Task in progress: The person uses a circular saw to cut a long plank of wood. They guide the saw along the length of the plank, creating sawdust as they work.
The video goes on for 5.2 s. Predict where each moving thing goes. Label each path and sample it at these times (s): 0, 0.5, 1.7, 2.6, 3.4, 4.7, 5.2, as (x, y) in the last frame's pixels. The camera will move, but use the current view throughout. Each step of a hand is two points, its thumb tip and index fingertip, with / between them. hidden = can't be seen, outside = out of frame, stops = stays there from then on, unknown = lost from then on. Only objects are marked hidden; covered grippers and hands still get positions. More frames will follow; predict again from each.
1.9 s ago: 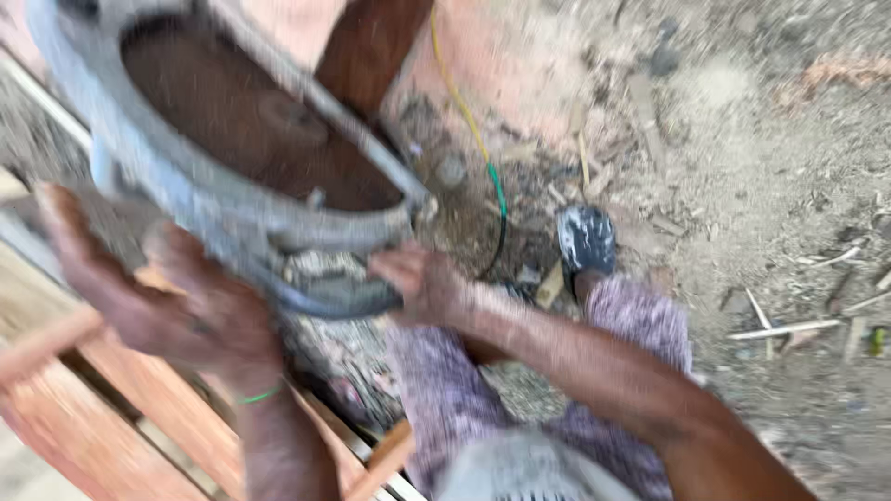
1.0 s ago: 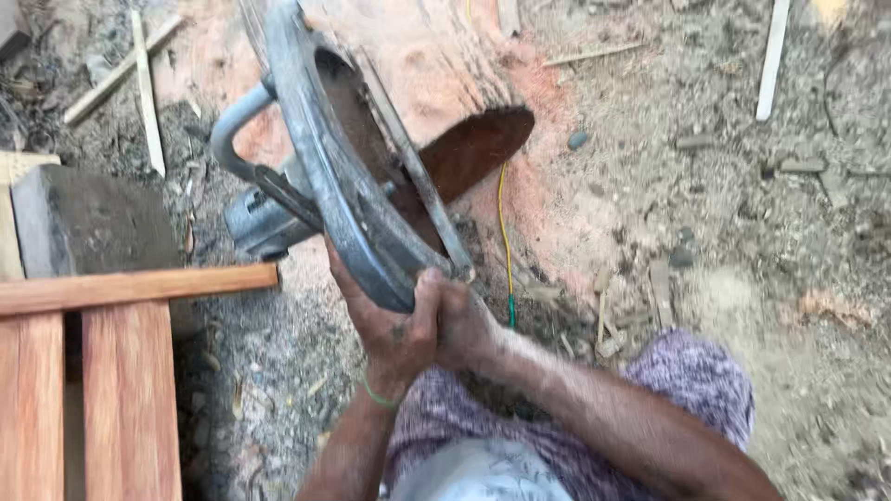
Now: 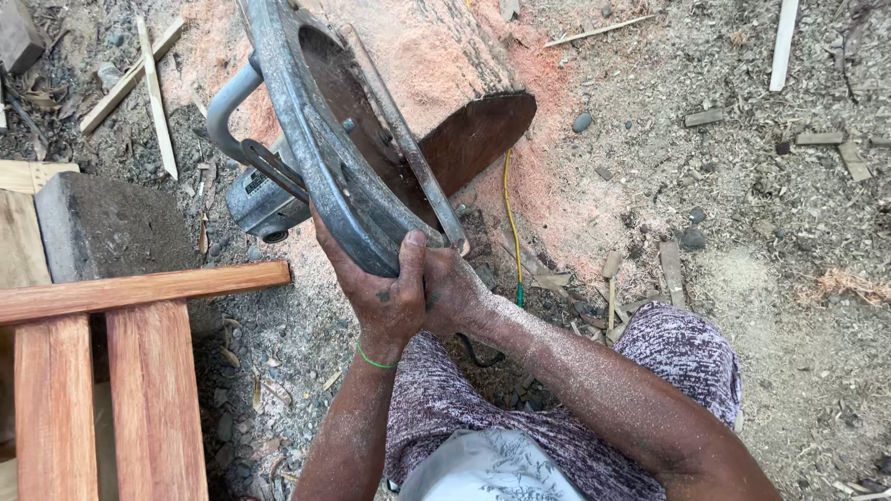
grey circular saw: (331, 139) (331, 140) (328, 131) (313, 97) (333, 120) (319, 89) (311, 91)
left hand: (415, 240)/(319, 199) (416, 238)/(322, 199) (409, 226)/(311, 184) (323, 98)/(244, 69) (223, 39)/outside (290, 94)/(275, 64) (277, 81)/(269, 48)
right hand: (394, 297)/(393, 270) (391, 292)/(390, 265) (393, 291)/(396, 265) (401, 318)/(411, 270) (383, 272)/(404, 240) (362, 259)/(386, 236) (365, 268)/(386, 229)

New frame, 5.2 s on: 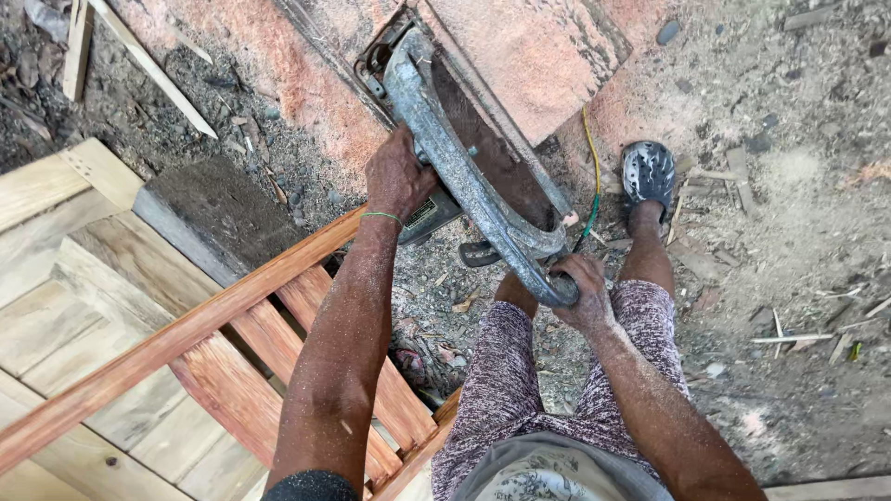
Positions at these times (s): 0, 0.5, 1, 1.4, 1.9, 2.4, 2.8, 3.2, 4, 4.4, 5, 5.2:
grey circular saw: (459, 160) (467, 166) (462, 161) (462, 155) (458, 152) (446, 143) (444, 142) (441, 137) (445, 133) (450, 147) (459, 169) (464, 175)
left hand: (435, 166)/(413, 131) (419, 176)/(413, 144) (416, 172)/(413, 139) (414, 169)/(413, 137) (418, 165)/(408, 139) (410, 150)/(399, 127) (409, 150)/(399, 126) (403, 153)/(396, 121) (400, 142)/(393, 108) (403, 143)/(398, 114) (406, 141)/(392, 114) (415, 177)/(381, 153)
right hand: (545, 296)/(555, 269) (551, 296)/(558, 274) (545, 288)/(556, 271) (547, 292)/(559, 272) (538, 287)/(553, 272) (533, 279)/(547, 261) (529, 275)/(541, 262) (529, 267)/(541, 260) (533, 274)/(543, 254) (517, 271)/(553, 237) (514, 263)/(537, 251) (512, 278)/(539, 250)

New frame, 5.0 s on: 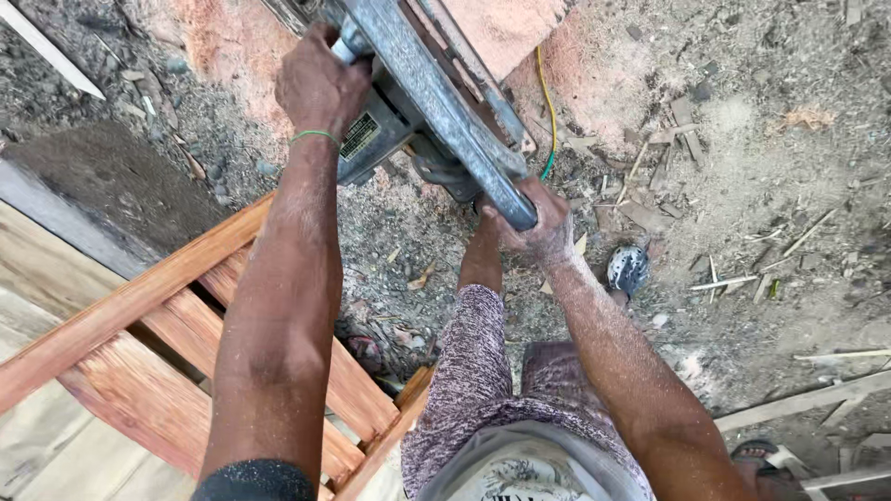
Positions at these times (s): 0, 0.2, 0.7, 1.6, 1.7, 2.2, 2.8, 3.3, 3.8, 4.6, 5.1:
grey circular saw: (418, 95) (425, 102) (419, 124) (437, 114) (435, 106) (426, 103) (429, 94) (427, 99) (427, 101) (427, 109) (420, 107)
left hand: (351, 62)/(330, 29) (371, 92)/(324, 62) (402, 115)/(395, 90) (398, 120)/(413, 112) (395, 113)/(410, 110) (390, 107)/(403, 104) (382, 107)/(397, 103) (382, 109)/(399, 103) (384, 106)/(396, 95) (384, 112)/(402, 106) (375, 103)/(395, 99)
right hand: (488, 204)/(511, 189) (487, 220)/(513, 188) (482, 212)/(511, 169) (475, 198)/(500, 166) (476, 194)/(503, 158) (477, 186)/(491, 150) (475, 185)/(488, 152) (475, 188)/(489, 154) (476, 182)/(493, 140) (473, 185)/(487, 146) (469, 180)/(481, 144)

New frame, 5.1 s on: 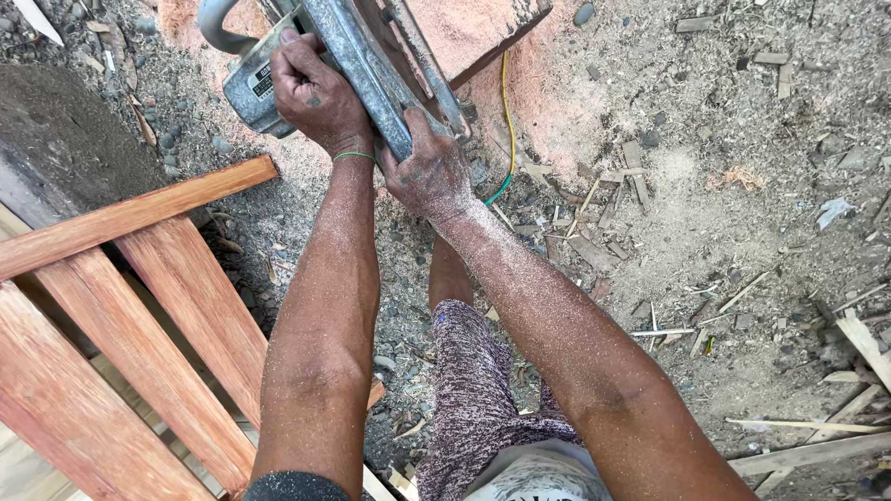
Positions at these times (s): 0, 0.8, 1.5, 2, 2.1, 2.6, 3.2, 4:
grey circular saw: (341, 58) (336, 39) (335, 50) (330, 43) (329, 39) (334, 31) (371, 65) (324, 24)
black and yellow power cord: (511, 139) (511, 139) (511, 139) (511, 139) (511, 139) (511, 139) (513, 127) (510, 110)
left hand: (291, 41)/(319, 48) (280, 23)/(309, 29) (278, 23)/(307, 31) (269, 13)/(298, 19) (267, 7)/(296, 16) outside/(288, 10) (277, 10)/(295, 28) outside
right hand: (386, 149)/(402, 112) (379, 132)/(396, 96) (377, 131)/(393, 99) (370, 122)/(386, 87) (366, 116)/(384, 84) (364, 106)/(386, 66) (465, 191)/(466, 163) (382, 126)/(396, 98)

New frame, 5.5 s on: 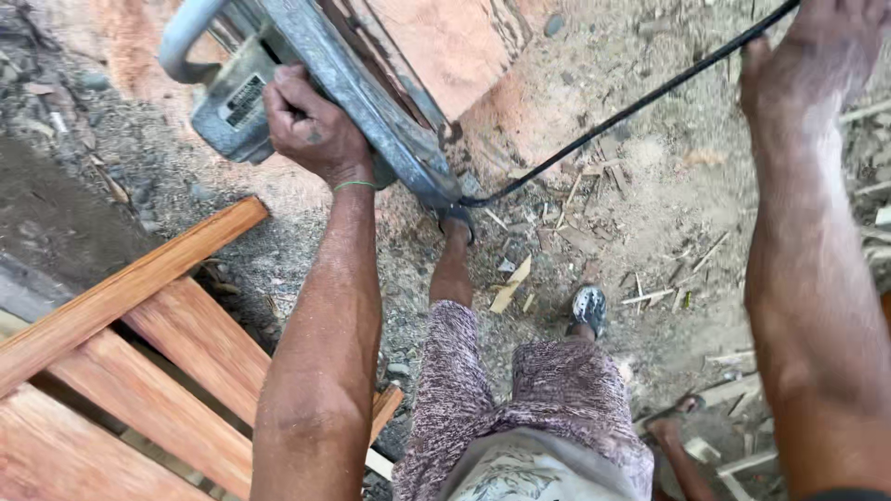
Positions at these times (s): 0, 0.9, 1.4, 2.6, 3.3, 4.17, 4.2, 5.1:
grey circular saw: (320, 84) (322, 69) (300, 20) (311, 55) (303, 45) (279, 23) (280, 22) (283, 56)
black and yellow power cord: (633, 109) (473, 111) (473, 111) (512, 105) outside stops
left hand: (282, 71)/(303, 69) (222, 30)/outside outside outside outside outside outside outside
right hand: (729, 43)/(784, 1) (422, 202)/(432, 188) (408, 174)/(419, 173) (537, 110)/(533, 107) (388, 167)/(408, 159) (381, 164)/(405, 154) (380, 165)/(405, 154) (395, 180)/(409, 153)

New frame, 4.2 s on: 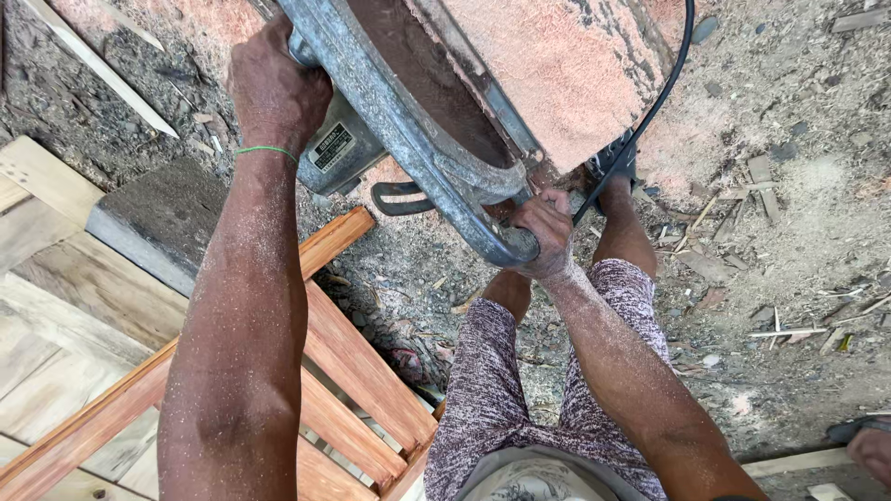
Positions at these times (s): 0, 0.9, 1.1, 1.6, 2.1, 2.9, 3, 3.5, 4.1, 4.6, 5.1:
grey circular saw: (397, 118) (399, 144) (406, 142) (412, 129) (400, 107) (385, 99) (390, 102) (380, 53) (372, 80) stops
black and yellow power cord: (654, 109) (654, 109) (654, 109) (654, 109) (654, 109) (652, 87) (672, 117) (564, 199) (564, 199) (564, 199) hidden
left hand: (325, 55)/(305, 31) (319, 76)/(298, 46) (323, 78)/(310, 58) (331, 64)/(312, 39) (320, 46)/(293, 14) (329, 38)/(293, 23) (327, 38)/(290, 17) (317, 44)/(312, 5) (315, 62)/(302, 52) (303, 68)/(296, 41) (306, 60)/(299, 17)
right hand: (487, 246)/(513, 231) (500, 254)/(517, 226) (499, 252)/(514, 234) (510, 253)/(520, 237) (489, 253)/(504, 221) (531, 241)/(545, 208) (574, 243)/(576, 221) (485, 239)/(506, 207) (500, 230)/(517, 200) (501, 225)/(516, 204) (480, 222)/(504, 215)

